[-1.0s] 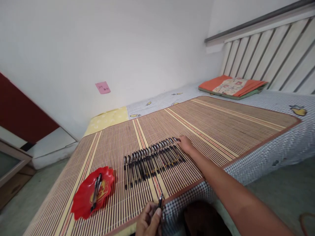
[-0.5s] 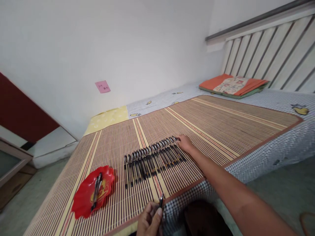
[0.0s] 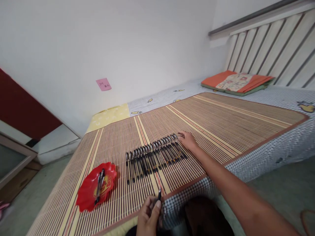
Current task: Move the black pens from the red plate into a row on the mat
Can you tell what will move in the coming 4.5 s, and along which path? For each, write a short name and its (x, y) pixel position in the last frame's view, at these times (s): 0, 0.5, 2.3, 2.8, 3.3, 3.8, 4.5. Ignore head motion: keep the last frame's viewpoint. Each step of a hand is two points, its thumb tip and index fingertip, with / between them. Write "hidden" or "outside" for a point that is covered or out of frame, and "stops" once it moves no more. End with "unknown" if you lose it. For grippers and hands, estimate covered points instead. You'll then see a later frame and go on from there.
black pen: (159, 197) (158, 200) (158, 208) (161, 204) (154, 206) stops
left hand: (161, 200)/(160, 206) (161, 200)/(159, 205) (157, 200)/(159, 210) (159, 205)/(160, 215) (166, 208)/(166, 205) (164, 207)/(163, 207) (166, 205)/(166, 205)
right hand: (179, 137)/(176, 134) (155, 190)/(156, 192) (168, 176)/(167, 177) (169, 177)/(170, 179) (168, 183)/(170, 185) (170, 178)/(168, 179) (166, 182)/(163, 183)

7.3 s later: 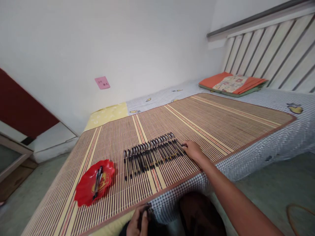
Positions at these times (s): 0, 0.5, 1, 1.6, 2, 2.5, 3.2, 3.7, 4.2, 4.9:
black pen: (97, 182) (97, 182) (97, 182) (97, 182) (97, 182) (107, 191) (129, 212) outside outside outside
right hand: (183, 147)/(182, 146) (183, 147)/(182, 146) (177, 146)/(176, 144) (142, 192)/(142, 197) (141, 194)/(140, 199) (140, 194)/(140, 198) (139, 196)/(138, 200) (146, 224)/(151, 227) (179, 187)/(180, 188) (158, 222)/(161, 226)

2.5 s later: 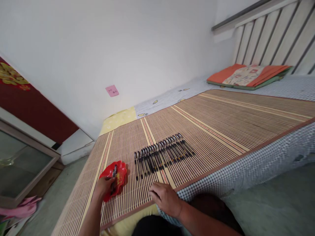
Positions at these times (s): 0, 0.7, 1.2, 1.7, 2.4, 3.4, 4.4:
black pen: (121, 188) (141, 204) (160, 232) outside outside outside outside
right hand: (151, 193)/(151, 197) (150, 194)/(149, 197) (157, 220)/(162, 223) (187, 186)/(189, 188) (168, 218)/(171, 223) (171, 213)/(170, 215) (182, 196)/(179, 196)

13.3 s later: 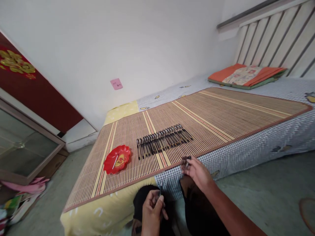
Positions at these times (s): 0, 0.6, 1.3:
left hand: (164, 196)/(163, 197) (165, 195)/(164, 198) (166, 195)/(165, 203)
right hand: (186, 156)/(185, 158) (163, 185)/(166, 186) (163, 184)/(163, 187)

